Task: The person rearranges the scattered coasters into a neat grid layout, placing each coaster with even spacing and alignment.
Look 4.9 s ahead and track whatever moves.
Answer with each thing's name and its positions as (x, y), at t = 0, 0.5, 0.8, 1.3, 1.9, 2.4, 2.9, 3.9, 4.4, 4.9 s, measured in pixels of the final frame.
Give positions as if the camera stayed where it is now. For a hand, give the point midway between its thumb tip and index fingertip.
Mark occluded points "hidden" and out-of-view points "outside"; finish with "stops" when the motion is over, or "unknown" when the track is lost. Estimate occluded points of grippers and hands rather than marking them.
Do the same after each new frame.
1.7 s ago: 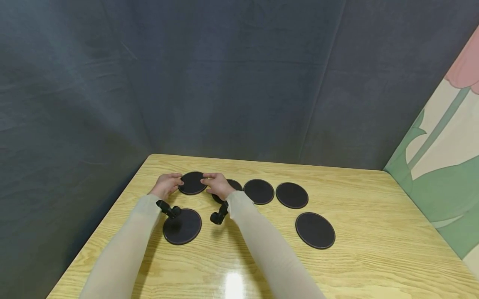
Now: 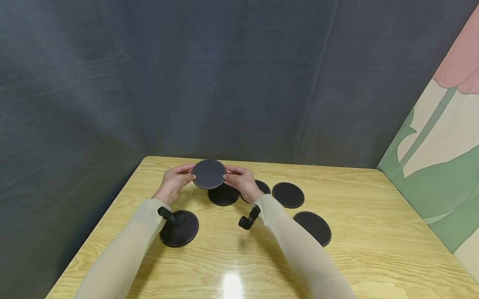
round black coaster: (209, 174) (219, 182) (223, 192) (226, 209) (225, 219) (223, 222) stops
left hand: (200, 171) (209, 178) (213, 188) (216, 203) (216, 214) (214, 218) stops
right hand: (229, 172) (240, 180) (245, 190) (248, 206) (247, 217) (244, 219) stops

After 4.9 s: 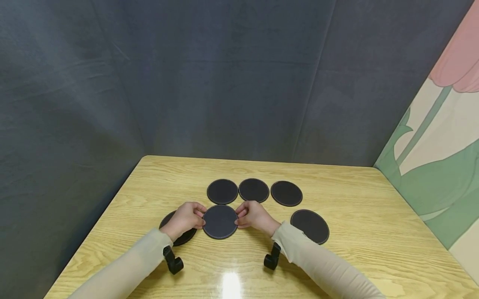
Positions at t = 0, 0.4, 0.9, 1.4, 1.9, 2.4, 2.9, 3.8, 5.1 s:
left hand: (211, 218) (212, 219) (211, 219) (212, 214) (222, 196) (252, 190) (283, 200) (292, 219) (299, 222)
right hand: (241, 219) (241, 220) (240, 219) (243, 216) (257, 202) (285, 194) (313, 200) (333, 217) (328, 219)

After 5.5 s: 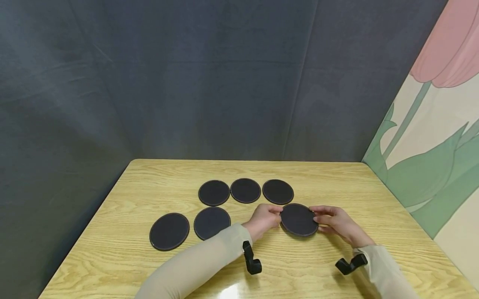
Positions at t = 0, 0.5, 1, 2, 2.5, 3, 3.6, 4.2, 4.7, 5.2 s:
round black coaster: (299, 219) (292, 214) (282, 209) (259, 208) (253, 211) (250, 215) (251, 216) stops
left hand: (288, 216) (282, 209) (272, 202) (249, 201) (242, 206) (240, 210) (242, 212) stops
right hand: (316, 214) (312, 209) (303, 207) (281, 205) (274, 207) (271, 212) (271, 214) stops

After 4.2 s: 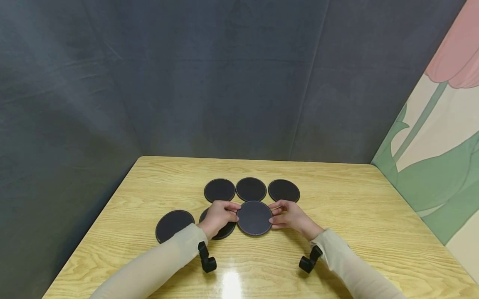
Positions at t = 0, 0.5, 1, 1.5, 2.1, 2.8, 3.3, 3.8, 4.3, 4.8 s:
left hand: (246, 214) (246, 214) (246, 214) (246, 215) (246, 215) (246, 216) (246, 216) (246, 216) (246, 213) (242, 203)

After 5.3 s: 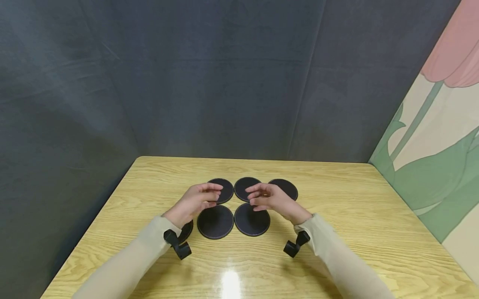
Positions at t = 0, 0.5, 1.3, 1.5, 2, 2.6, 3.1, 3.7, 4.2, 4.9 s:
round black coaster: (174, 228) (174, 228) (174, 228) (174, 228) (174, 228) (173, 229) (173, 228) (172, 226) (175, 219) (191, 207)
left hand: (225, 192) (195, 193) (166, 209) (164, 213) (160, 222) (161, 224) (161, 224) (161, 223) (164, 216) (180, 202)
right hand: (253, 196) (227, 192) (195, 211) (195, 212) (194, 216) (191, 218) (190, 217) (191, 219) (195, 212) (214, 200)

